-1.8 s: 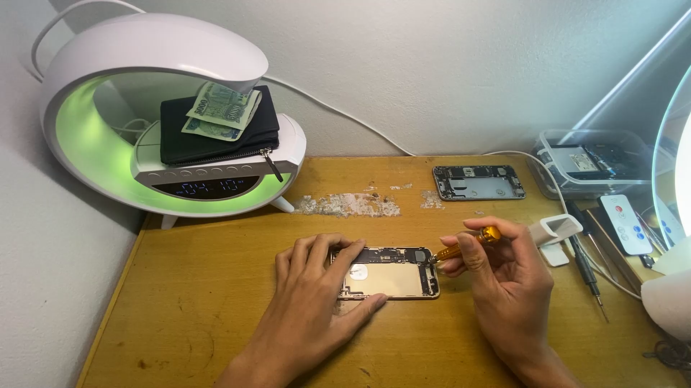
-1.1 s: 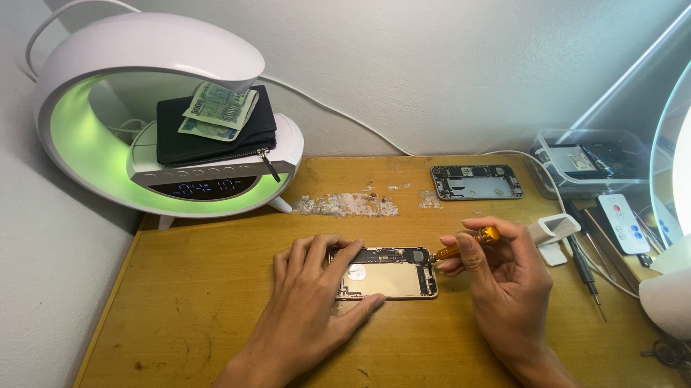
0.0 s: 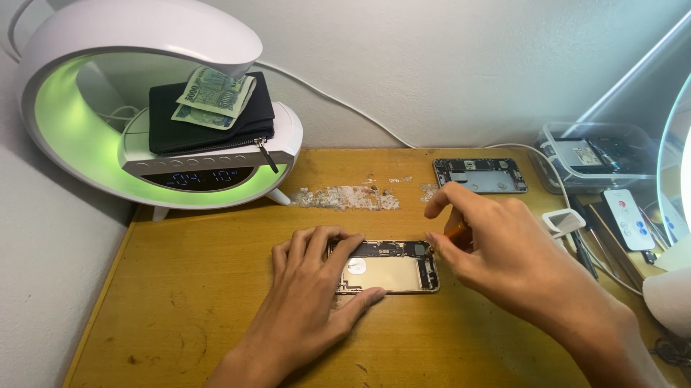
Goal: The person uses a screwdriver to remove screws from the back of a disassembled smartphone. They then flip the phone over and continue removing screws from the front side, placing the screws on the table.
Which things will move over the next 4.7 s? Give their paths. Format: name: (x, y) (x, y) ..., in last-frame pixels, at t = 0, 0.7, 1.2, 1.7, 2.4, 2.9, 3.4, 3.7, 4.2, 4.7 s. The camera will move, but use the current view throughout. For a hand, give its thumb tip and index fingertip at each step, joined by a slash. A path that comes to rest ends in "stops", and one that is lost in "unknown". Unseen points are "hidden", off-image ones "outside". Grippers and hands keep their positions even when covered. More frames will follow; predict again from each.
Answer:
orange precision screwdriver: (456, 228) (449, 233) (444, 221) (447, 226) (450, 233) (451, 226) (452, 227) (452, 228) (443, 234) (450, 228)
right hand: (428, 248)/(424, 227) (427, 242)/(419, 206) (419, 234)/(418, 202) (420, 232)/(431, 224) (436, 249)/(436, 197) (430, 247)/(456, 189) (432, 243)/(449, 194) (431, 245)/(447, 198) (424, 248)/(431, 201) (435, 241)/(446, 190)

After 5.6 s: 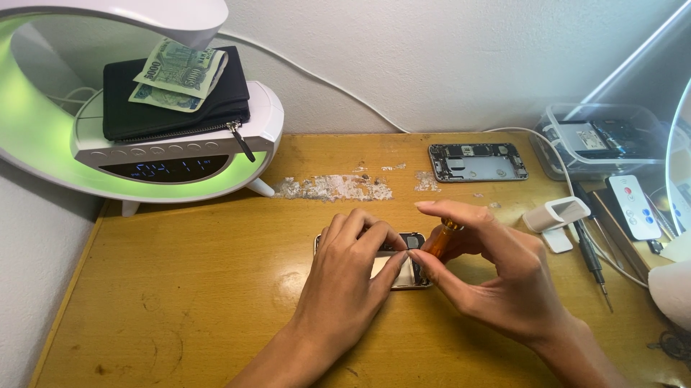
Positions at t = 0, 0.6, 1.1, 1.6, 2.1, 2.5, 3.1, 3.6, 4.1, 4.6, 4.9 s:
orange precision screwdriver: (438, 240) (442, 255) (445, 267) (451, 264) (444, 268) (447, 268) (449, 262) (467, 246) (467, 242) (476, 245) (465, 250)
left hand: (408, 254)/(400, 255) (406, 257)/(397, 257) (406, 256)/(398, 256) (406, 256)/(398, 258) (405, 257)/(398, 257) (407, 256)/(399, 256) (407, 257)/(398, 256) (411, 258)/(409, 254) (418, 267)/(411, 263) (414, 258)/(411, 257) (410, 255)/(410, 257)
right hand: (414, 254)/(423, 207) (412, 270)/(453, 272) (414, 274)/(424, 252) (422, 268)/(416, 245) (422, 275)/(413, 241) (417, 279)/(417, 243) (420, 276)/(419, 227) (438, 253)/(452, 212) (439, 246)/(456, 205) (450, 240)/(462, 205) (438, 249)/(442, 214)

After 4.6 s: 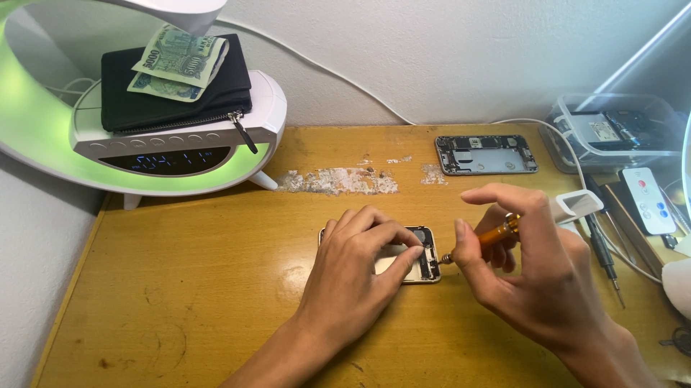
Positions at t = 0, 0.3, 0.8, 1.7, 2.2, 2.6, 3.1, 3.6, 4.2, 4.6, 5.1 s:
orange precision screwdriver: (486, 239) (475, 245) (468, 248) (459, 261) (466, 258) (463, 258) (465, 258) (476, 247) (476, 239) (476, 240) (528, 204)
right hand: (459, 234)/(472, 198) (446, 243)/(451, 207) (438, 249)/(442, 214) (435, 266)/(425, 233) (435, 258)/(426, 237) (440, 261)/(428, 235) (426, 270)/(428, 239) (454, 250)/(448, 215) (453, 240)/(455, 207) (452, 241)/(453, 208) (506, 191)/(527, 165)

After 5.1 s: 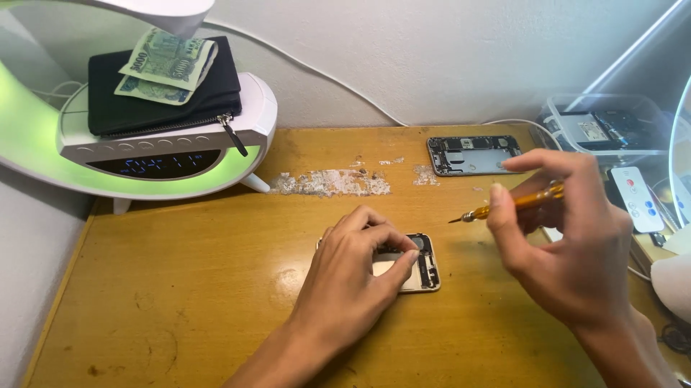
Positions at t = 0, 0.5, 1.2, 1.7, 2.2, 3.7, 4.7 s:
opened gold smartphone housing: (378, 264) (378, 264) (378, 264) (378, 264) (378, 264) (398, 269) (374, 264)
orange precision screwdriver: (516, 204) (534, 182) (548, 182) (487, 219) (547, 189) (551, 182) (569, 173)
small black rectangular phone component: (424, 273) (424, 273) (424, 273) (424, 273) (434, 275) (488, 220) (488, 220)
left hand: (415, 251)/(415, 252) (439, 216)/(435, 209) (458, 211)/(415, 166) (431, 198)/(423, 201) (428, 285)/(433, 272) (444, 257)/(408, 242) (376, 302)/(356, 243)
right hand: (495, 192)/(515, 165) (523, 165)/(544, 151) (530, 164)/(551, 149) (474, 199)/(492, 189) (542, 163)/(562, 158) (535, 170)/(579, 153) (600, 154)/(580, 128)

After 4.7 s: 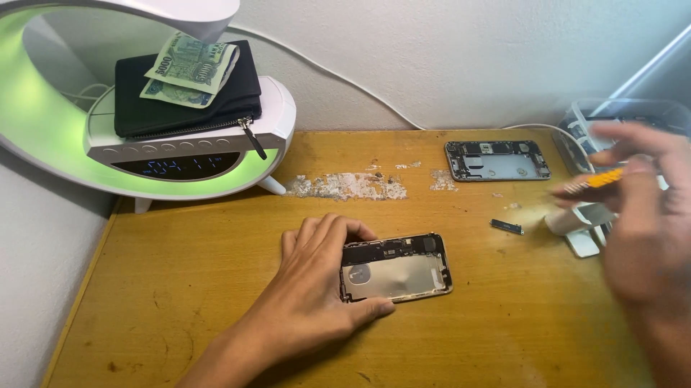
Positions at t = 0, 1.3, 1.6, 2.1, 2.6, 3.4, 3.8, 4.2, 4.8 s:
opened gold smartphone housing: (391, 269) (379, 287) (388, 291) (396, 278) (396, 277) (386, 262) stops
orange precision screwdriver: (597, 181) (459, 223) (459, 223) (459, 223) (459, 223) (475, 248) (464, 251) (461, 250) (443, 246)
small white plastic stand: (580, 225) (447, 260) (400, 264) (399, 255) (396, 250) (399, 233) stops
left hand: (392, 308)/(372, 247) (366, 289)/(360, 276) (374, 296)/(370, 279) (385, 280)/(368, 271) (383, 281)/(370, 245) (370, 262)/(398, 233) stops
right hand: (632, 161)/(609, 133) (446, 261)/(452, 249) (427, 251)/(404, 253) (427, 274)/(407, 245) (420, 269)/(409, 252) (450, 260)/(490, 203) (439, 259)/(462, 217) (438, 257)/(458, 214) (435, 242)/(448, 185)

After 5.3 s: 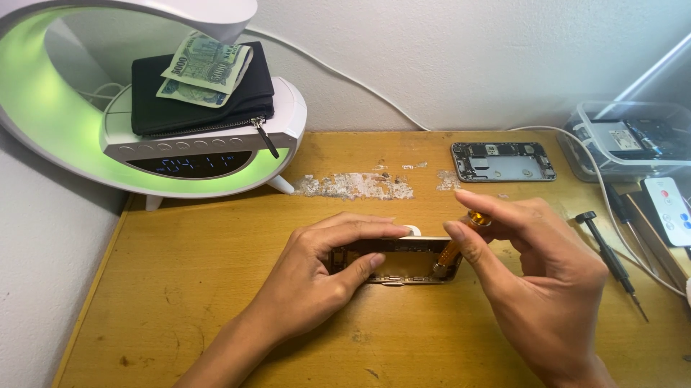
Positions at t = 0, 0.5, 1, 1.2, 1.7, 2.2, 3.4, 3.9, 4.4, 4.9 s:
right hand: (451, 229)/(466, 191) (457, 226)/(471, 192) (460, 226)/(473, 196) (461, 227)/(473, 195) (450, 225)/(469, 190) (438, 234)/(451, 185) (446, 237)/(450, 189) (452, 239)/(452, 190) (446, 238)/(461, 183) (448, 242)/(462, 194)

